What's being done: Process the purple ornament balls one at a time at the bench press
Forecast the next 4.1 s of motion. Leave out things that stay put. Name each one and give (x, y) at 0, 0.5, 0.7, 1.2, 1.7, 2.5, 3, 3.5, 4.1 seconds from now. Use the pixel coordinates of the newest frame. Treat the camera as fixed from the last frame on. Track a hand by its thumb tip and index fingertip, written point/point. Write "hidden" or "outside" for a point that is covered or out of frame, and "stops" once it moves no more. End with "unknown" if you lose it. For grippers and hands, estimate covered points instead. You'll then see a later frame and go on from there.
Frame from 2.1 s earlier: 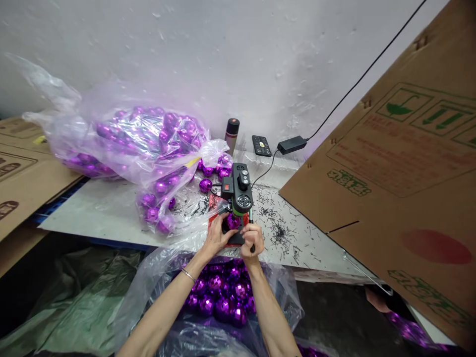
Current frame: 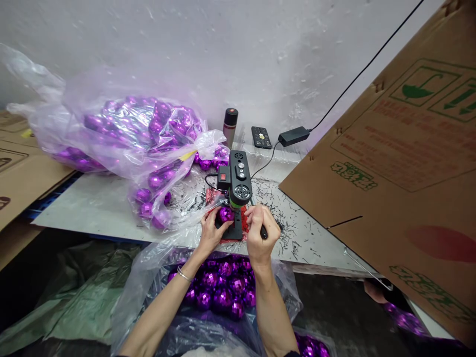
purple faceted ornament ball: (225, 215) (230, 215) (230, 216) (229, 215) (228, 217) (214, 257) hidden hidden hidden
purple faceted ornament ball: hidden hidden hidden hidden hidden hidden (154, 189) (192, 200) (223, 215)
left hand: (230, 220)/(221, 207) (235, 224)/(228, 208) (234, 224)/(228, 209) (235, 224)/(228, 209) (235, 223)/(228, 208) (186, 211)/(189, 199) (158, 196)/(159, 189) (191, 196)/(194, 197) (227, 219)/(221, 207)
right hand: (257, 209)/(247, 226) (255, 215)/(243, 227) (252, 224)/(241, 233) (251, 230)/(241, 235) (251, 230)/(241, 237) (256, 213)/(247, 230) (255, 216)/(245, 232) (256, 215)/(246, 230) (257, 211)/(248, 228)

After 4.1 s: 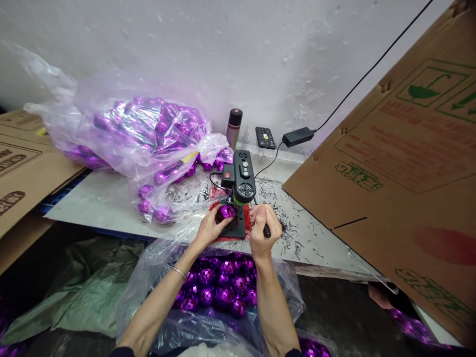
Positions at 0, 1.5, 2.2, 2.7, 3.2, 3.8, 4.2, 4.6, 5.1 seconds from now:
purple faceted ornament ball: (227, 213) (233, 216) (234, 214) (223, 288) hidden hidden hidden hidden hidden
purple faceted ornament ball: hidden hidden hidden hidden hidden (185, 199) (185, 197) (183, 191) (216, 212)
left hand: (231, 218)/(224, 206) (238, 223)/(232, 207) (238, 222)/(232, 207) (209, 252)/(200, 226) unknown
right hand: (261, 209)/(252, 225) (254, 228)/(245, 233) (261, 213)/(250, 226) (257, 217)/(248, 233) (256, 219)/(246, 233) (255, 221)/(245, 234) (255, 221)/(244, 233) (254, 220)/(244, 233) (262, 203)/(254, 223)

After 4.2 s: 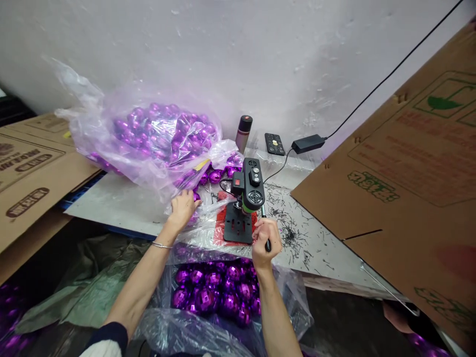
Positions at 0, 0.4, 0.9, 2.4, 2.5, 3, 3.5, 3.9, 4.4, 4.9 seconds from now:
purple faceted ornament ball: (193, 199) (193, 193) (224, 216) (242, 221) (242, 221) (242, 221) (242, 220) (234, 253) hidden hidden
purple faceted ornament ball: hidden hidden hidden hidden hidden hidden hidden hidden (216, 177) (212, 207)
left hand: (199, 201)/(195, 197) (195, 188)/(194, 187) (223, 213)/(225, 210) (246, 229)/(240, 211) (246, 229)/(240, 211) (246, 228)/(239, 211) (246, 227)/(239, 210) (239, 254)/(231, 224) (223, 182)/(218, 171) (206, 201)/(210, 197)
right hand: (264, 226)/(253, 239) (264, 226)/(253, 238) (273, 209)/(264, 228) (264, 232)/(253, 238) (264, 233)/(252, 239) (262, 234)/(253, 239) (264, 230)/(253, 237) (269, 221)/(259, 235) (266, 226)/(256, 240) (269, 219)/(258, 233)

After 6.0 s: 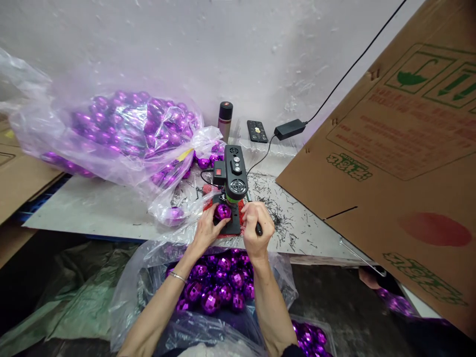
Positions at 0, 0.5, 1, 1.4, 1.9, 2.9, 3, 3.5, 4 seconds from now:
purple faceted ornament ball: (223, 212) (227, 212) (227, 212) (228, 212) (227, 211) (207, 301) stops
purple faceted ornament ball: (174, 215) (174, 215) (174, 215) (174, 215) (174, 215) (173, 217) (172, 217) (178, 208) (203, 218)
left hand: (227, 218)/(219, 204) (231, 218)/(224, 203) (231, 218)/(225, 204) (231, 218)/(225, 204) (232, 217)/(224, 203) (173, 207)/(178, 205) (174, 211)/(175, 209) (187, 212)/(183, 197) (204, 215)/(205, 209)
right hand: (252, 209)/(244, 223) (250, 211)/(242, 225) (247, 222)/(238, 229) (247, 223)/(238, 229) (247, 222)/(238, 230) (250, 212)/(240, 226) stops

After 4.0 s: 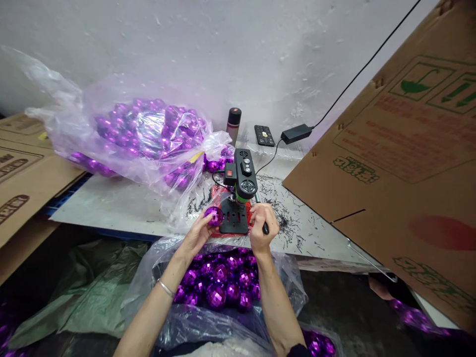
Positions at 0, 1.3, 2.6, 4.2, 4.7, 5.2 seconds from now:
purple faceted ornament ball: (213, 216) (236, 210) (236, 210) hidden hidden hidden
left hand: (214, 214)/(215, 209) (242, 218)/(234, 204) (242, 218)/(235, 204) (226, 267)/(227, 255) unknown
right hand: (261, 209)/(252, 222) (258, 216)/(249, 225) (255, 222)/(247, 228) (261, 210)/(253, 222) stops

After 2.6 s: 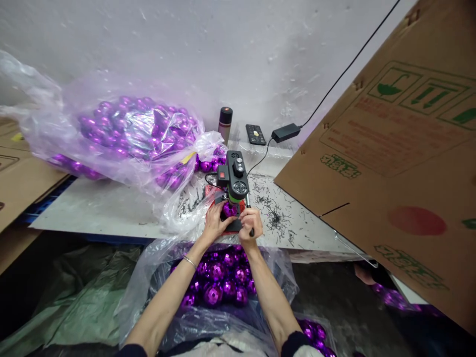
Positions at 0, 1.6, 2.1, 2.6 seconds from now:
left hand: (236, 216)/(228, 203) (221, 266)/(221, 254) unknown
right hand: (248, 220)/(240, 226) (254, 207)/(246, 220) stops

